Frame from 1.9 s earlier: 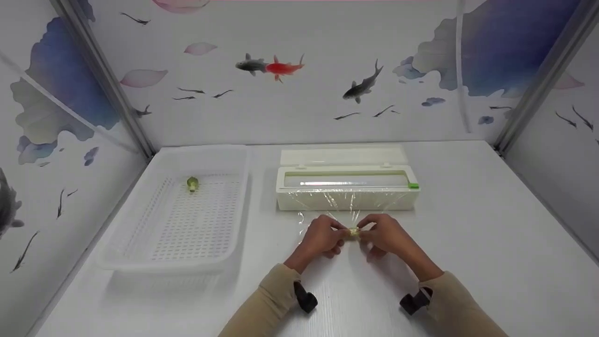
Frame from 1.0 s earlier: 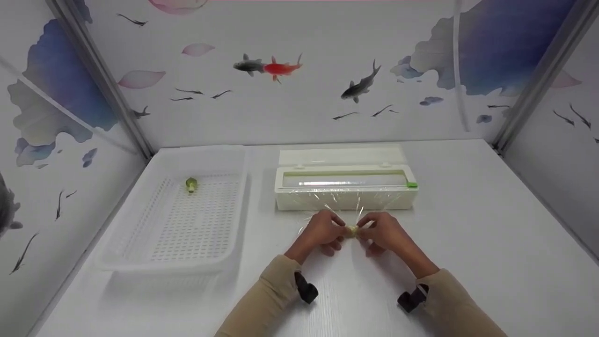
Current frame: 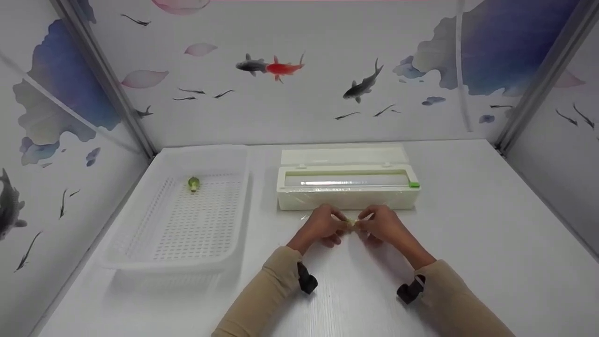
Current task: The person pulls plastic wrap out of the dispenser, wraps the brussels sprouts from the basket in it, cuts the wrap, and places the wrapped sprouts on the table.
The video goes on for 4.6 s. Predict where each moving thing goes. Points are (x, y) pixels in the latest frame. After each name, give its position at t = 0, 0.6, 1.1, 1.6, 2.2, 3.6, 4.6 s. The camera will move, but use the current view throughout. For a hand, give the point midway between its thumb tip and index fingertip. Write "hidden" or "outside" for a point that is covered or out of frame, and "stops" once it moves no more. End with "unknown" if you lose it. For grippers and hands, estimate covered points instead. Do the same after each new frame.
left hand: (354, 226) (352, 225) (353, 221) (352, 219) (353, 218) (350, 187) (401, 168)
right hand: (361, 223) (361, 223) (359, 220) (357, 219) (358, 219) (406, 175) (410, 184)

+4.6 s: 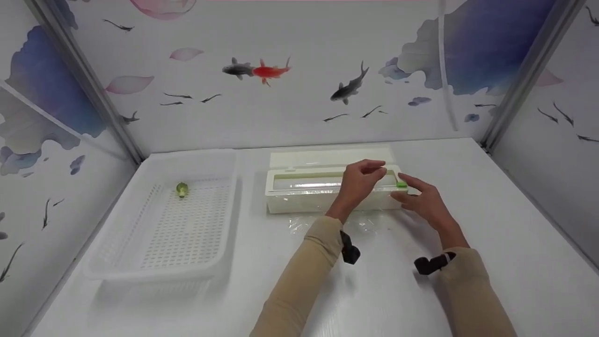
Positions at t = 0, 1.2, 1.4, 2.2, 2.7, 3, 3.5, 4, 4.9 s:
green slide cutter: (402, 184) (403, 186) (402, 185) (399, 185) (397, 185) (398, 185) (395, 185) (390, 185) (380, 185)
left hand: (388, 168) (402, 182) (401, 184) (399, 184) (399, 184) (398, 185) (393, 184) (393, 186) (382, 185)

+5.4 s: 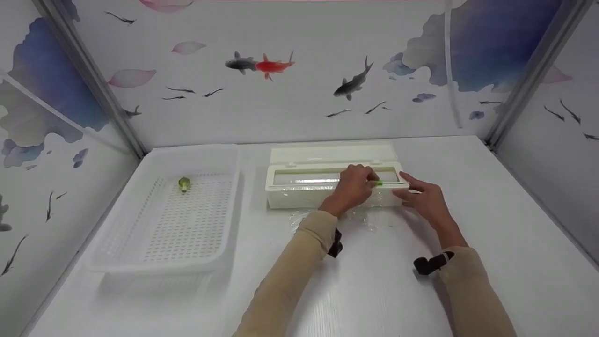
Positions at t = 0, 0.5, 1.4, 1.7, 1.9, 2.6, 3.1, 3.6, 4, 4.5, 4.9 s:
green slide cutter: (378, 183) (374, 183) (338, 182) (314, 182) (305, 183) (302, 183) (296, 183) (291, 183) (288, 184) stops
left hand: (380, 182) (375, 183) (341, 182) (319, 183) (308, 184) (309, 183) (302, 183) (296, 183) (292, 183) (288, 183) (287, 184)

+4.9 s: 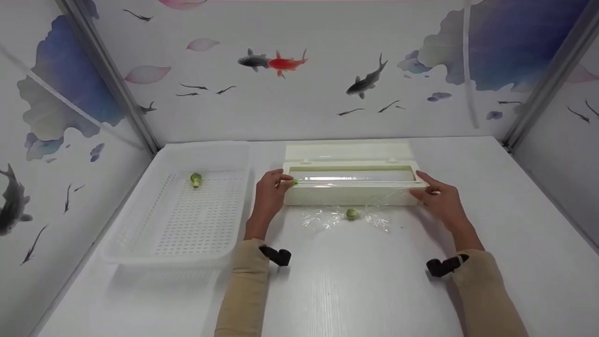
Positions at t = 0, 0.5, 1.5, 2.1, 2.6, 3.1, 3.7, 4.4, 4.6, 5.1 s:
left hand: (297, 182) (291, 182) (302, 187) (301, 187) (302, 189) (304, 192) (306, 209) (304, 217) (304, 218) (304, 223)
right hand: (417, 180) (418, 180) (414, 183) (413, 186) (415, 189) (412, 192) (412, 201) (412, 215) (413, 216) (413, 221)

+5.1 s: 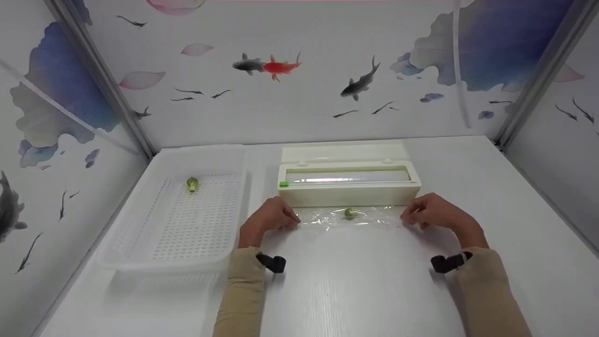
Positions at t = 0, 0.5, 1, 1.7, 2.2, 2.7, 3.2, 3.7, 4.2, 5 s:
left hand: (302, 225) (306, 218) (310, 203) (332, 200) (347, 205) (351, 203) (353, 206) (353, 215) stops
right hand: (409, 220) (407, 209) (396, 195) (385, 193) (372, 198) (365, 205) (360, 212) (355, 216) stops

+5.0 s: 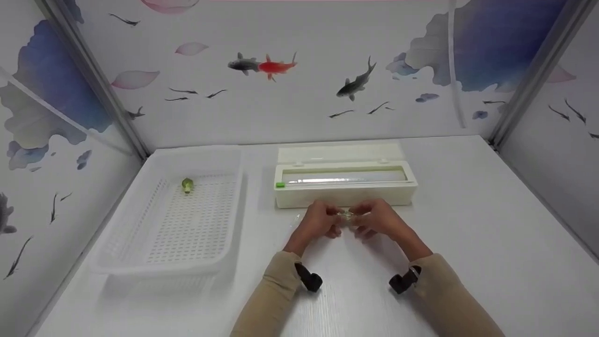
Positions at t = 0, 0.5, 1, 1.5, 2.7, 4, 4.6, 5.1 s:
brussels sprout: (344, 218) (348, 218) (358, 232) (356, 232) (349, 239) (349, 242) stops
clear plastic wrap sheet: (344, 218) (348, 219) (354, 232) (352, 223) (351, 235) (348, 227) stops
left hand: (348, 219) (351, 213) (357, 249) (363, 232) (350, 234) (350, 241) (350, 247) (350, 242)
right hand: (355, 217) (357, 219) (364, 232) (359, 239) (358, 245) (353, 245) stops

